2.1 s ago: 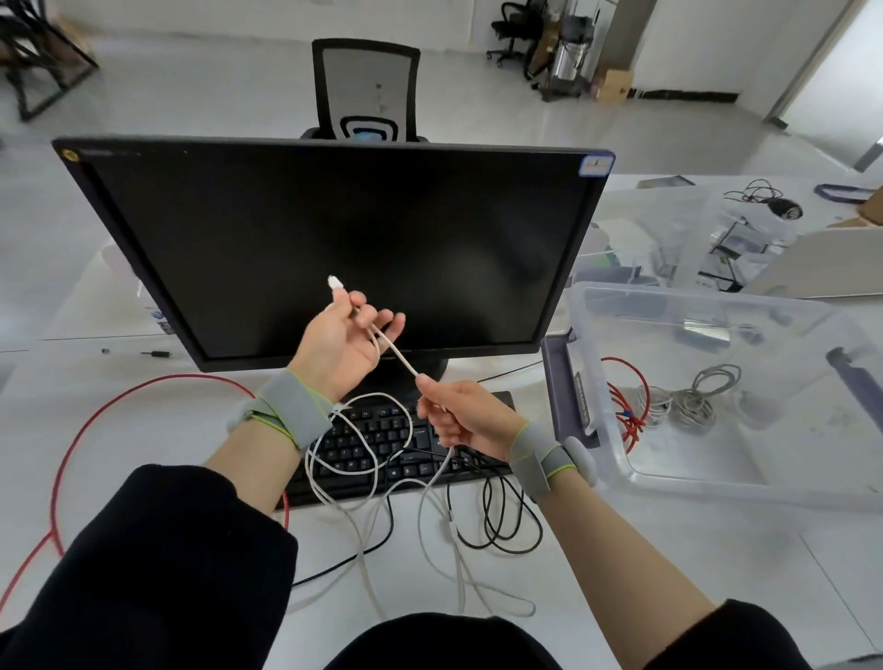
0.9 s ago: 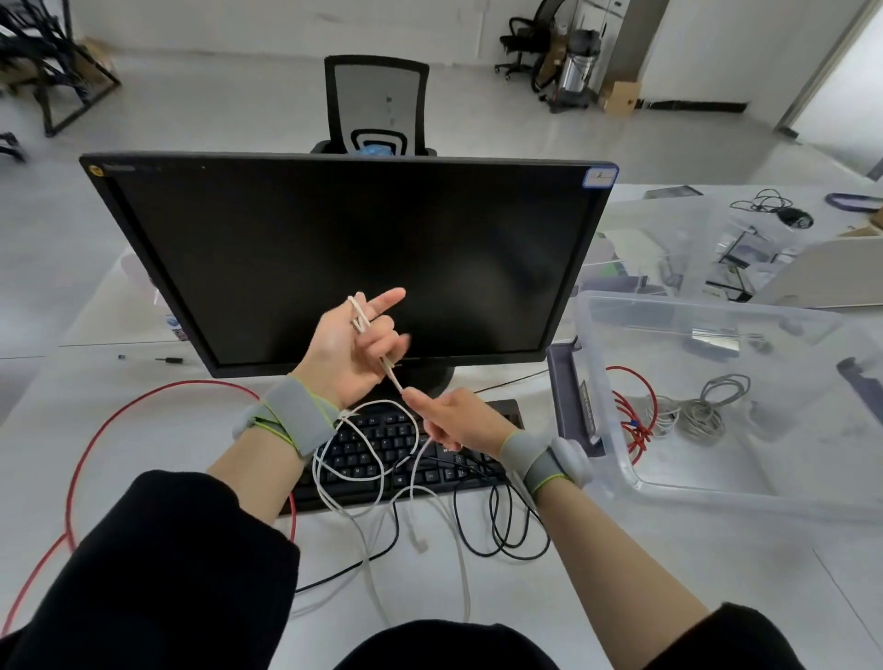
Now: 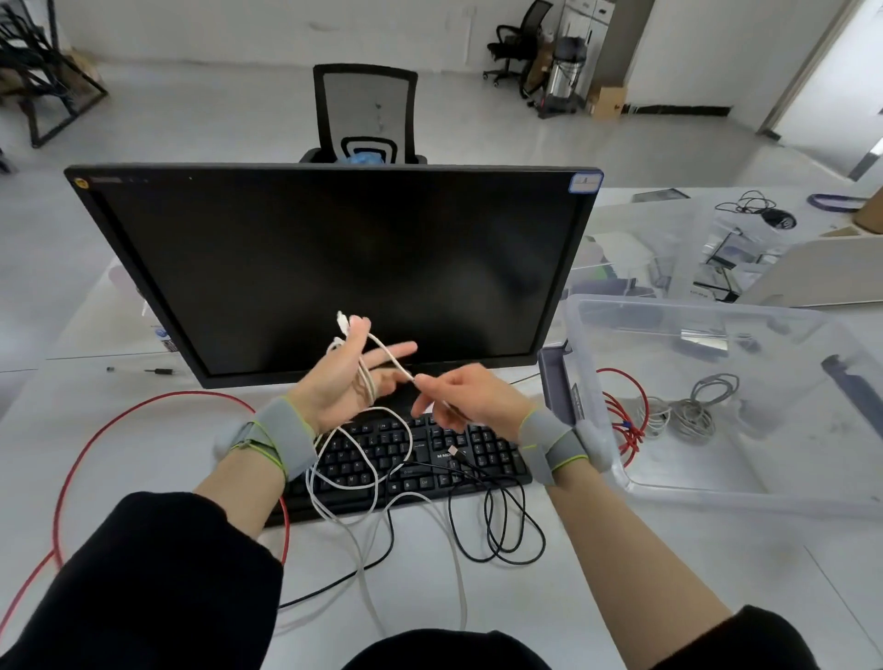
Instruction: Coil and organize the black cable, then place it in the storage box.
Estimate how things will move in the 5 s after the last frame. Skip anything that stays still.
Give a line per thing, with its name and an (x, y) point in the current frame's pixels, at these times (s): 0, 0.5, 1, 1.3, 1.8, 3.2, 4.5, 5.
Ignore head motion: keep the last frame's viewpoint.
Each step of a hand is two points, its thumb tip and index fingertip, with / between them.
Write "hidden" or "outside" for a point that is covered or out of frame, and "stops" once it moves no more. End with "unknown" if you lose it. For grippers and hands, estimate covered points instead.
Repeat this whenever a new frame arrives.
white USB cable: (370, 366) (404, 377) (370, 375) (377, 361) (413, 365) (398, 385) (421, 375) (427, 383)
left hand: (366, 315)/(405, 333) (411, 315)/(418, 365) (380, 335)/(394, 348) (356, 303)/(374, 329) (398, 318)/(368, 363) (398, 344)/(389, 374) (412, 348)/(415, 371) (398, 340)/(424, 352)
right hand: (412, 375)/(415, 414) (448, 392)/(454, 409) (408, 398)/(397, 408) (388, 410)/(394, 428) (420, 388)/(420, 389) (421, 356)/(409, 356) (457, 347)/(446, 354) (446, 366)/(436, 361)

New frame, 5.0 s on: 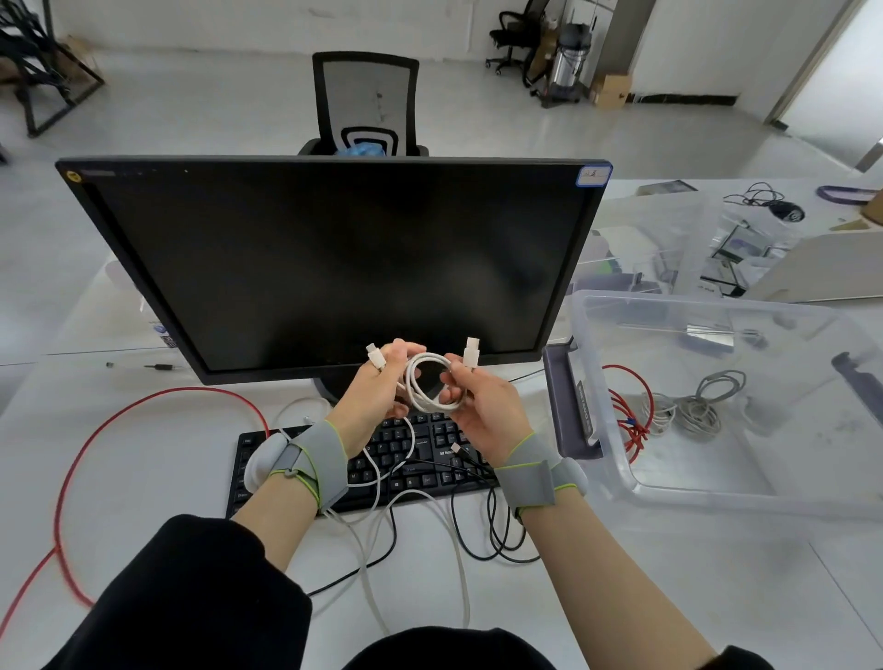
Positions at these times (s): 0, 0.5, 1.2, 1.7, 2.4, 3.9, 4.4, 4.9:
white USB cable: (430, 383) (454, 384) (456, 372) (449, 376) (427, 381) (618, 334) (680, 454) (666, 504)
left hand: (401, 339)/(427, 350) (431, 362)/(447, 370) (426, 361)/(439, 363) (438, 372)/(425, 368) (424, 386)/(430, 379) (588, 330)/(590, 324) (663, 419)/(648, 418) (612, 336)/(601, 328)
right hand: (449, 365)/(440, 360) (470, 362)/(461, 357) (473, 348)/(463, 347) (466, 346)/(449, 342) (443, 349)/(431, 337) (627, 320)/(624, 323) (684, 437)/(672, 441) (668, 482)/(666, 485)

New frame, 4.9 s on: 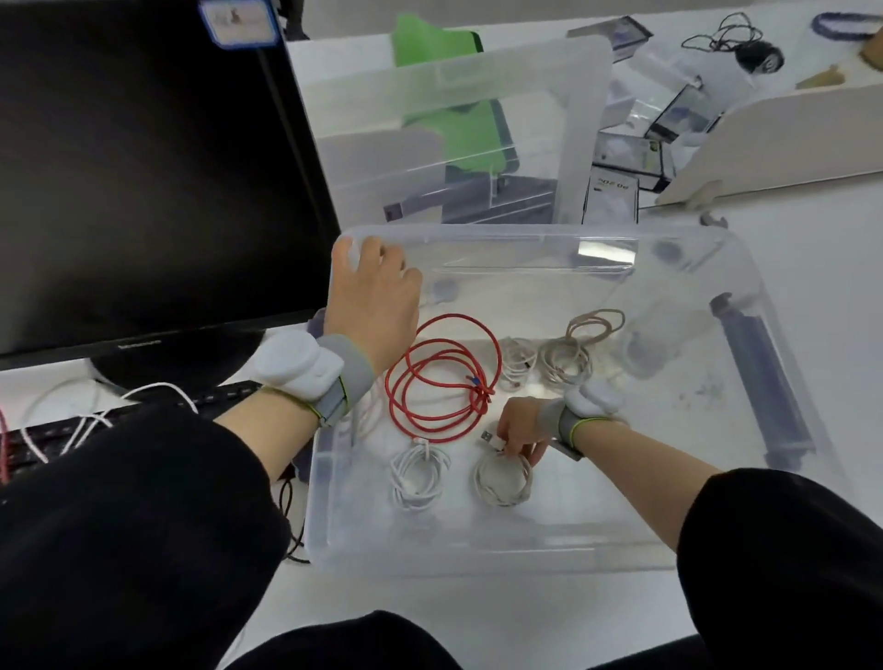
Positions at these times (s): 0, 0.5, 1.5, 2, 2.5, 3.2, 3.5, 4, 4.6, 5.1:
white USB cable: (502, 477) (478, 469) stops
black USB cable: (291, 518) (291, 518) (264, 502) (256, 496) (143, 390) (122, 355) (94, 358) outside outside outside
left hand: (412, 289)/(406, 276) (418, 312)/(410, 322) (152, 481)/(189, 449) (174, 451)/(180, 458) (55, 374)/(61, 394) (36, 406)/(85, 396) (42, 419)/(37, 463) outside outside outside
right hand: (511, 450)/(512, 451) (489, 420)/(503, 434) (244, 460)/(257, 443) (234, 434)/(235, 433) (199, 397)/(232, 355) (86, 377)/(46, 393) (122, 328)/(102, 349) (127, 374)/(114, 392) outside outside

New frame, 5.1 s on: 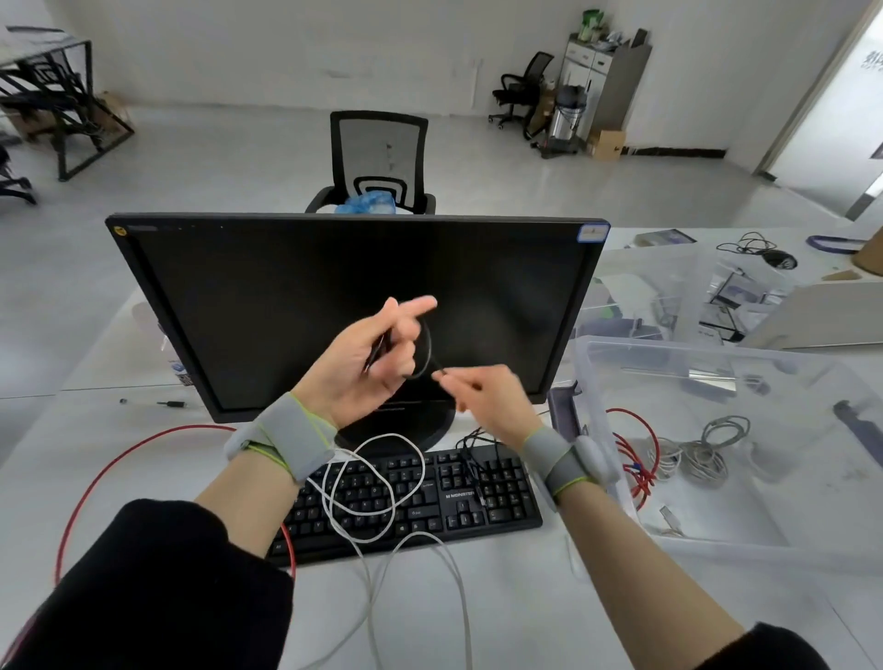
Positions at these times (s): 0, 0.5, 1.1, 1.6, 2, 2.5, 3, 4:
black USB cable: (414, 352) (419, 374) (410, 360) (396, 410) (414, 422) (351, 374) (406, 367) (422, 375)
left hand: (402, 301)/(442, 307) (400, 368)/(420, 394) (408, 321)/(430, 332) (407, 400)/(408, 411) (434, 407)/(456, 431) (357, 340)/(375, 346) (395, 327)/(420, 327) (407, 338)/(415, 346)
right hand: (440, 376)/(430, 388) (469, 341)/(466, 341) (455, 362)/(446, 381) (429, 388)/(429, 386) (444, 365)/(436, 359) (410, 427)/(410, 427) (422, 381)/(418, 388) (456, 410)/(440, 408)

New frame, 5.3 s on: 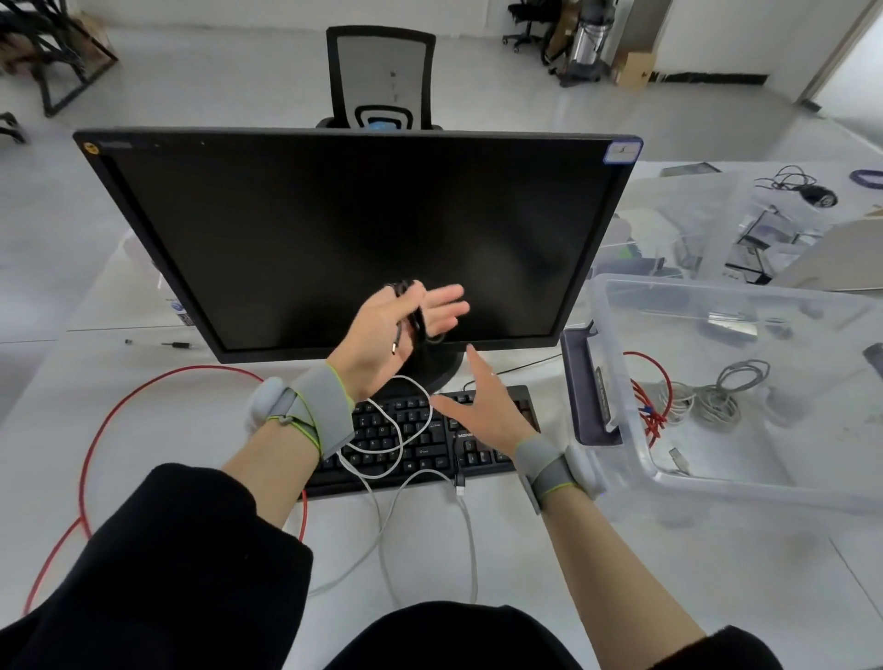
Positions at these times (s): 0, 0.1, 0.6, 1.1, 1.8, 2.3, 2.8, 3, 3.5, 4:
black USB cable: (415, 318) (436, 333) (398, 357) (411, 309) (426, 313) (390, 327) (395, 320) (426, 328) (439, 361) (448, 368)
left hand: (420, 285)/(436, 298) (450, 295)/(461, 312) (410, 343)/(415, 352) (392, 267)/(424, 266) (399, 265)/(415, 291) (355, 285)/(370, 295) (356, 277)/(365, 300) (392, 274)/(402, 308) (429, 295)/(423, 340) (424, 340)/(439, 365)
right hand: (427, 398)/(465, 346) (415, 384)/(436, 346) (432, 383)/(437, 391) (422, 358)/(424, 391) (446, 333)/(448, 364) (410, 358)/(411, 358) (478, 308)/(459, 320) (473, 308)/(461, 335) (436, 332)/(422, 361) (456, 352)/(448, 368)

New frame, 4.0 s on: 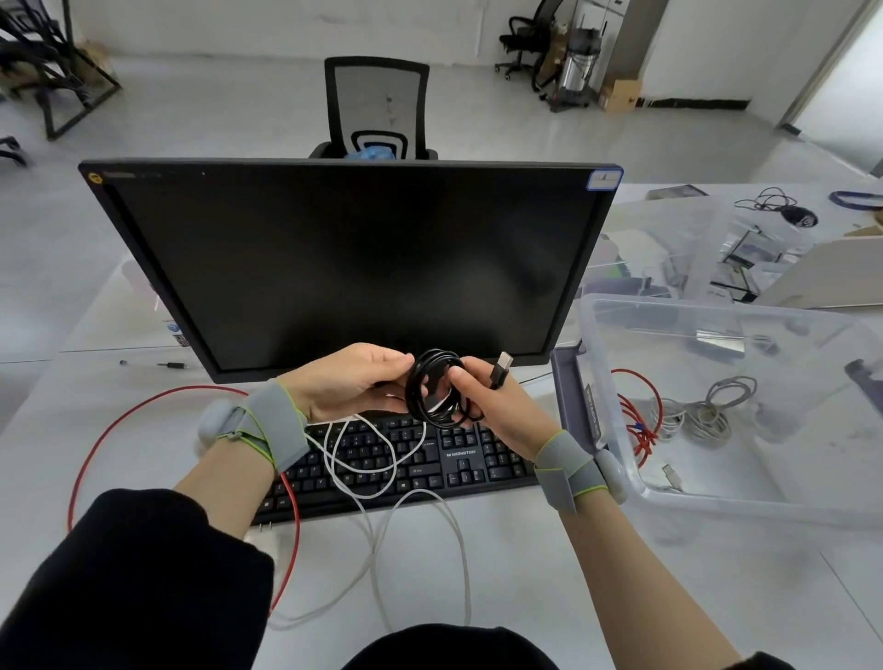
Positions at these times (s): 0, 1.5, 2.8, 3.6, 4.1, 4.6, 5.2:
black USB cable: (439, 387) (442, 391) (440, 384) (426, 372) (416, 364) (408, 368) (432, 367)
left hand: (416, 359)/(430, 384) (421, 383)/(439, 389) (441, 368)/(449, 368) (415, 363)/(429, 356) (401, 352)/(410, 351) (399, 354)/(407, 357) (420, 353)/(427, 358)
right hand: (447, 371)/(439, 387) (445, 370)/(444, 388) (448, 368)/(451, 386) (506, 333)/(500, 330) (465, 348)/(463, 359) (458, 372)/(434, 338) (456, 354)/(465, 344)

